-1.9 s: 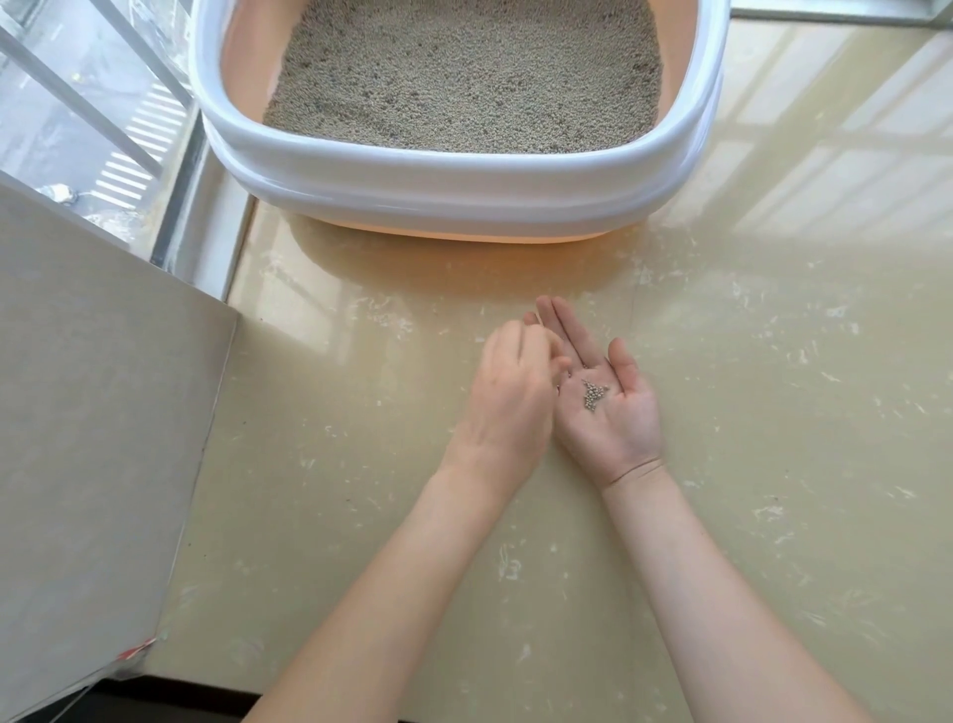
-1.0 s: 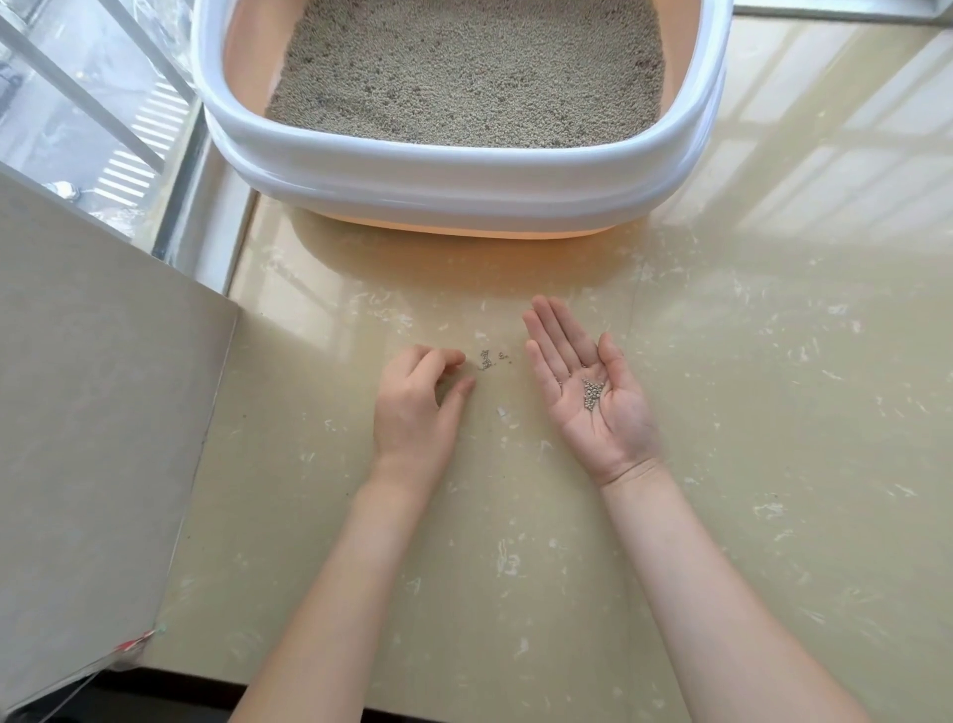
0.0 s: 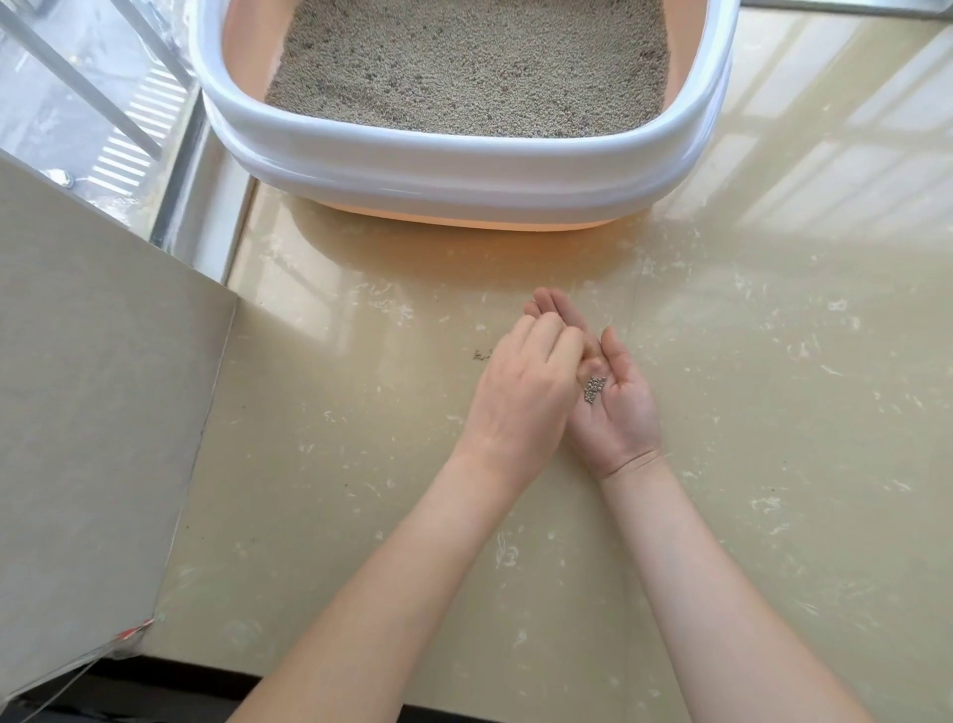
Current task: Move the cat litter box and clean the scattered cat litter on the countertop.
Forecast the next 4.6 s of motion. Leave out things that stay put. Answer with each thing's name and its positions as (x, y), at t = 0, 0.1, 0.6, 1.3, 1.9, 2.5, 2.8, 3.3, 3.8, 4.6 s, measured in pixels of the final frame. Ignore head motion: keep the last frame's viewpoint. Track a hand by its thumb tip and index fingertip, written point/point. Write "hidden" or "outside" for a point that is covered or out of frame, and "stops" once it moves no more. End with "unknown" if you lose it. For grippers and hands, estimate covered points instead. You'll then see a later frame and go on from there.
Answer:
left hand: (586, 349)/(571, 363) (585, 349)/(578, 365) (453, 368)/(450, 362) (440, 361)/(448, 349) (488, 339)/(491, 356) (579, 360)/(587, 375) (524, 355)/(529, 355) (493, 353)/(493, 355) (479, 376)/(491, 355) (516, 371)/(518, 338)

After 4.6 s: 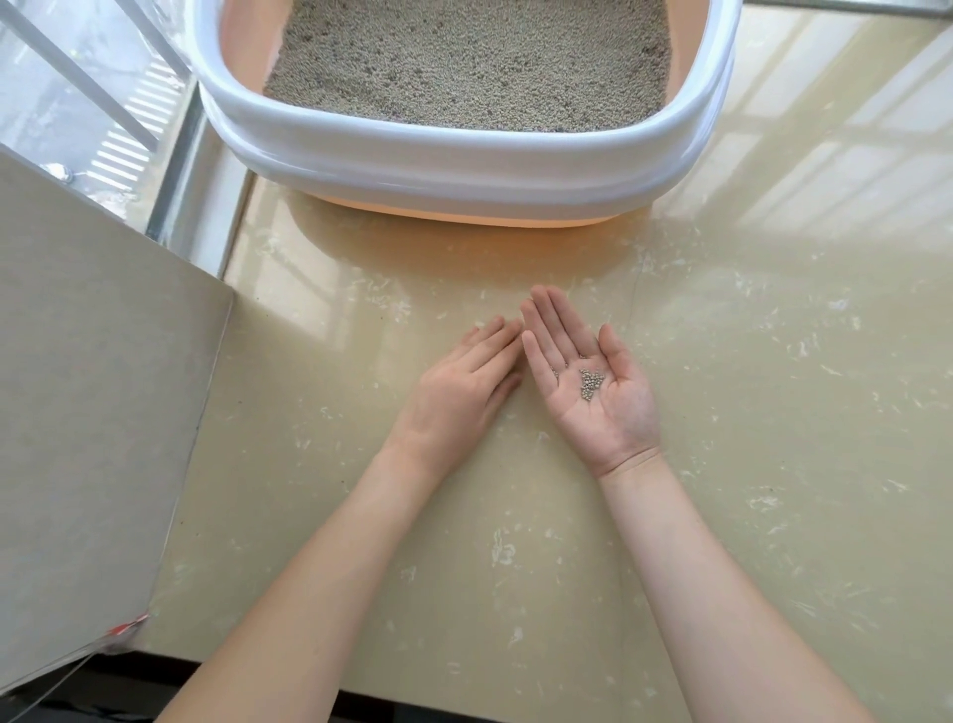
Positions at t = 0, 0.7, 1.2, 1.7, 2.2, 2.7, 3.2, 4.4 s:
small bunch of grey cat litter granules: (590, 385) (590, 385) (572, 390) (571, 415) (600, 452) (618, 472) (594, 637) (590, 700)
left hand: (514, 368)/(517, 336) (470, 354)/(480, 370) (537, 355)/(535, 364) (464, 350)/(492, 327) (328, 401)/(306, 358) (539, 360)/(548, 335) (552, 472)/(569, 448) (448, 385)/(467, 363)
right hand: (581, 333)/(527, 317) (582, 335)/(529, 316) (565, 329)/(506, 317) (553, 344)/(506, 351) (581, 381)/(532, 382) (603, 402)/(555, 400) (563, 594)/(499, 564) (546, 629)/(494, 631)

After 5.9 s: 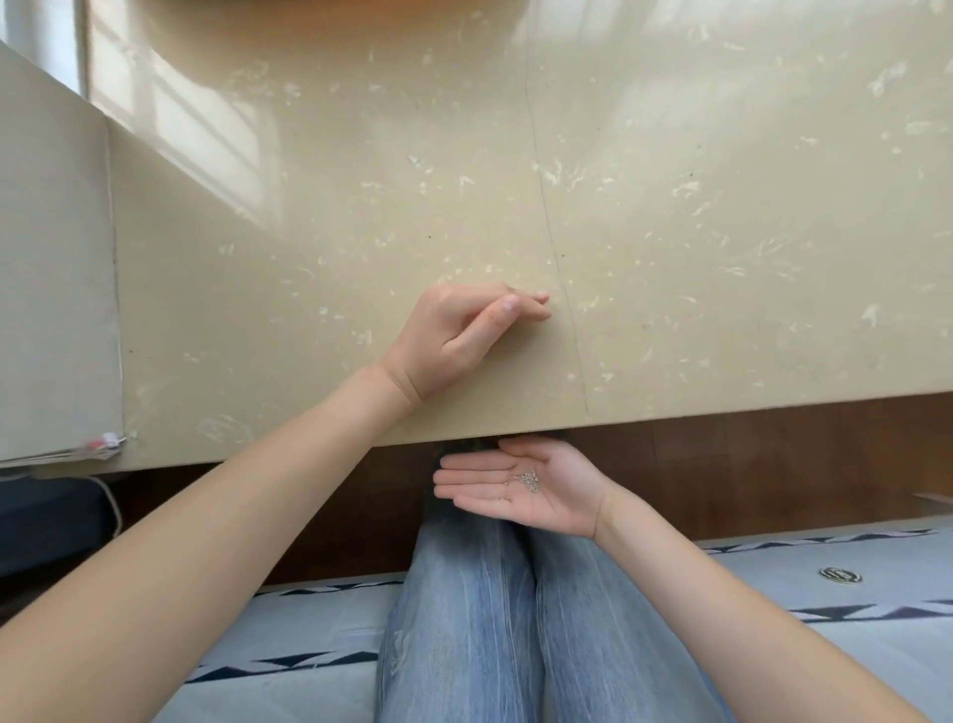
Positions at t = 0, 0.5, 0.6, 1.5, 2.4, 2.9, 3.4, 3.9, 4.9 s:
small bunch of grey cat litter granules: (530, 480) (539, 471) (541, 471) (544, 463) (545, 464) (544, 464) (545, 463) (545, 461) hidden
left hand: (506, 289)/(535, 306) (495, 269)/(525, 275) (523, 300)/(551, 308) (544, 398)/(565, 401) (549, 439)/(571, 395) (544, 424)/(543, 358) (569, 469)/(590, 435) (484, 336)/(470, 277) (559, 479)/(584, 462)
right hand: (482, 451)/(441, 470) (499, 427)/(456, 452) (500, 427)/(457, 450) (506, 405)/(460, 425) (502, 410)/(477, 407) (498, 418)/(471, 417) unknown

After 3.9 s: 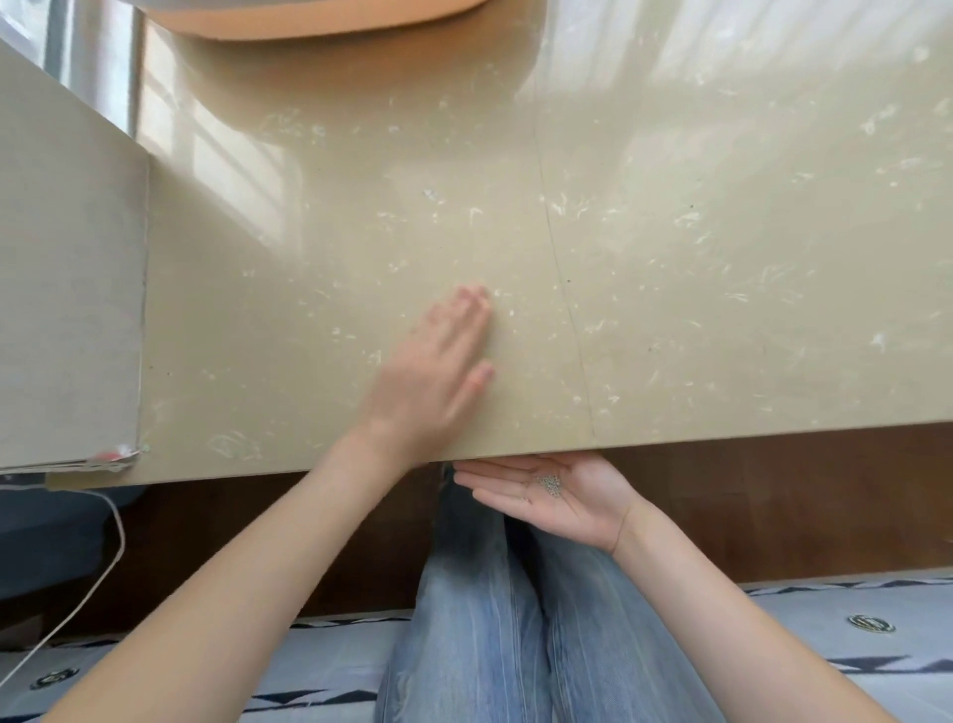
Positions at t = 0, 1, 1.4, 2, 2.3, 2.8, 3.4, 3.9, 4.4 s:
small bunch of grey cat litter granules: (551, 484) hidden hidden hidden (561, 505) (863, 321) hidden hidden hidden
left hand: (490, 356)/(477, 301) (565, 501)/(591, 486) (577, 514)/(607, 492) (581, 470)/(599, 462) (528, 372)/(606, 422) outside unknown
right hand: (507, 447)/(470, 456) (529, 447)/(527, 448) (528, 463)/(509, 464) (532, 435)/(507, 447) (518, 462)/(475, 478) (868, 214)/(765, 144) unknown

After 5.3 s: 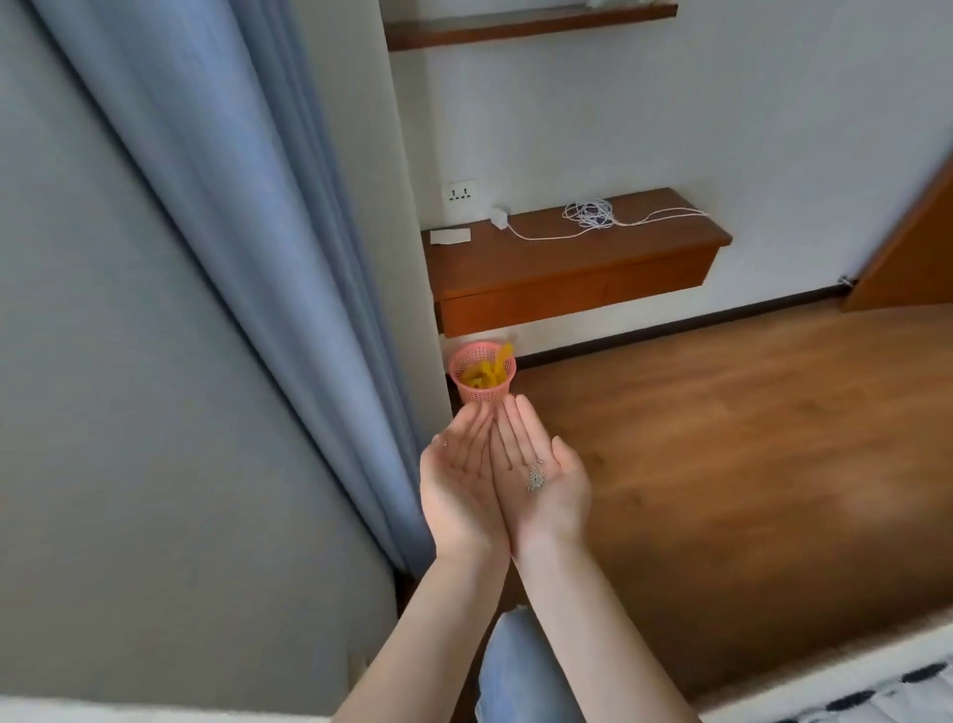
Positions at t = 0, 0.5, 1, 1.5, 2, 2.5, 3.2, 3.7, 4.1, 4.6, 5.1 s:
small bunch of grey cat litter granules: (536, 479) (538, 321) (518, 321) (509, 366) hidden hidden hidden hidden hidden hidden hidden
left hand: (445, 438)/(485, 407) (476, 307)/(486, 294) (477, 315)/(484, 311) (486, 357)/(489, 358) (479, 364)/(479, 363) (474, 347)/(478, 352) (473, 393)/(467, 387) (482, 366)/(485, 369) (480, 369)/(486, 371) (480, 372)/(482, 377) (480, 350)/(483, 357)
right hand: (549, 437)/(507, 403) (537, 303)/(513, 290) (517, 308)/(499, 302) (509, 358)/(494, 352) (500, 359)/(488, 354) (498, 351)/(497, 348) (475, 369)/(471, 377) (476, 365)/(474, 374) (478, 361)/(475, 370) (475, 370)/(475, 371) (475, 361)/(474, 368)

